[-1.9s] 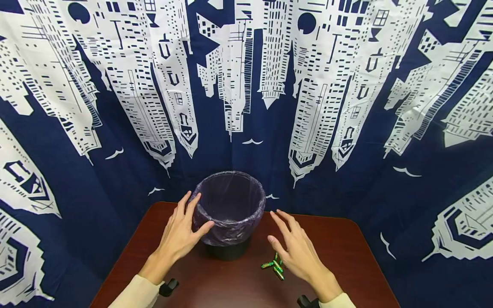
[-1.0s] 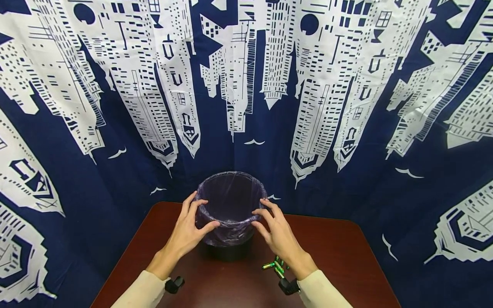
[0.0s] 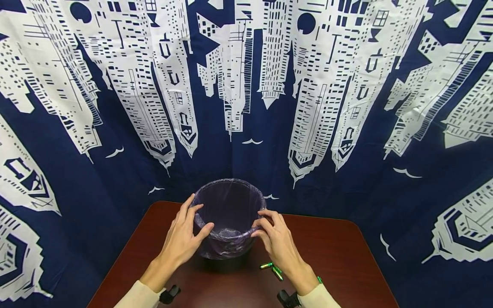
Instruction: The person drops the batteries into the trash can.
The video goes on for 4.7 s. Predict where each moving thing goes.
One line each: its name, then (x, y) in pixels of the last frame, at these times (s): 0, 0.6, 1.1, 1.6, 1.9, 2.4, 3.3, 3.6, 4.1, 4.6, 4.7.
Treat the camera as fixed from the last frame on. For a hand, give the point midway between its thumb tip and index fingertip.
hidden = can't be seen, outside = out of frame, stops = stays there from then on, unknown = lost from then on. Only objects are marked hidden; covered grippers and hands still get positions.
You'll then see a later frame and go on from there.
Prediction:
trash can with purple liner: (228, 223) (231, 231) (231, 235) stops
left hand: (213, 215) (215, 225) (214, 229) (217, 217) (220, 212) (221, 207) stops
right hand: (258, 230) (263, 241) (264, 246) (262, 246) (260, 246) (266, 240) (308, 239) (319, 242) (330, 256) (328, 268) (325, 272)

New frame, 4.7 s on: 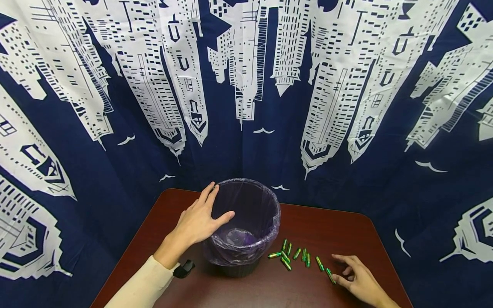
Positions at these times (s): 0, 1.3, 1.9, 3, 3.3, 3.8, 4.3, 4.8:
green and gold battery: (330, 275) (329, 274) (336, 266) (324, 236) (315, 227) (303, 213) (284, 199) (267, 188)
right hand: (336, 266) (333, 273) (339, 268) (326, 235) (317, 225) (304, 211) (287, 198) (270, 187)

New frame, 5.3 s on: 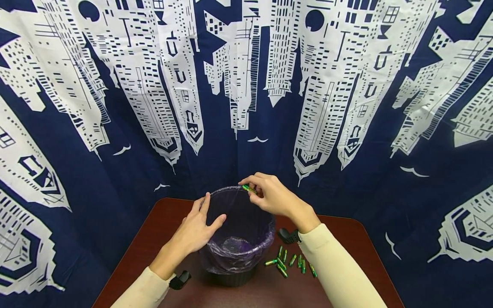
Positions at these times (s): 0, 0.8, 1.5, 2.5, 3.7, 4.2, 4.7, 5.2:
green and gold battery: (247, 188) (231, 214) hidden hidden hidden hidden hidden hidden
right hand: (250, 189) (236, 191) (246, 196) (269, 204) (299, 219) (308, 235) (314, 250) (316, 265)

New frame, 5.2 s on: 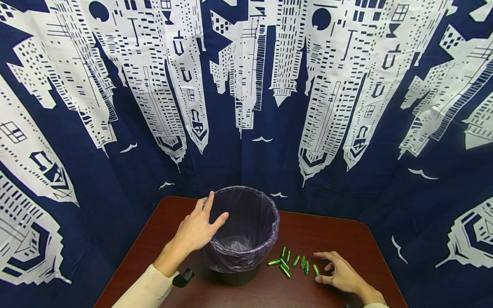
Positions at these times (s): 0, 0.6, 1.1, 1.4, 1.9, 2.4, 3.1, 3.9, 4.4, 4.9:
green and gold battery: (317, 270) (317, 270) (316, 271) (317, 271) (317, 271) (318, 268) (317, 262) (315, 248) (308, 235) (298, 225)
right hand: (320, 266) (319, 270) (319, 273) (319, 273) (320, 272) (321, 271) (320, 264) (316, 247) (308, 235) (299, 226)

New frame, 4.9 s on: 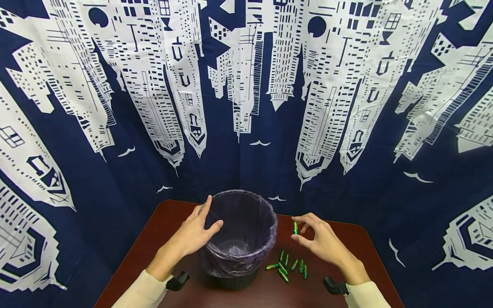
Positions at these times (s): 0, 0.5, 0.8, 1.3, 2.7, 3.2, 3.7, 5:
green and gold battery: (296, 228) (287, 217) (281, 210) (270, 197) (238, 186) (238, 250) stops
right hand: (296, 229) (289, 219) (282, 211) (271, 199) (240, 189) (243, 197) (247, 199) (284, 216)

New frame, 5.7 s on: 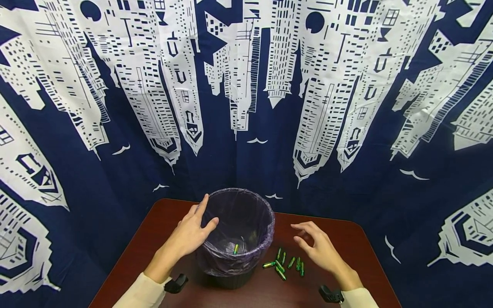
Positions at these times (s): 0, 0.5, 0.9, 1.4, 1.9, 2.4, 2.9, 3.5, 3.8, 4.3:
green and gold battery: (302, 269) (302, 269) (302, 269) (302, 269) (302, 269) (303, 268) (304, 267) (305, 267) (307, 265) (310, 258)
right hand: (298, 232) (301, 241) (305, 250) (306, 263) (307, 269) (306, 270) (308, 271) (309, 270) (311, 268) (314, 261)

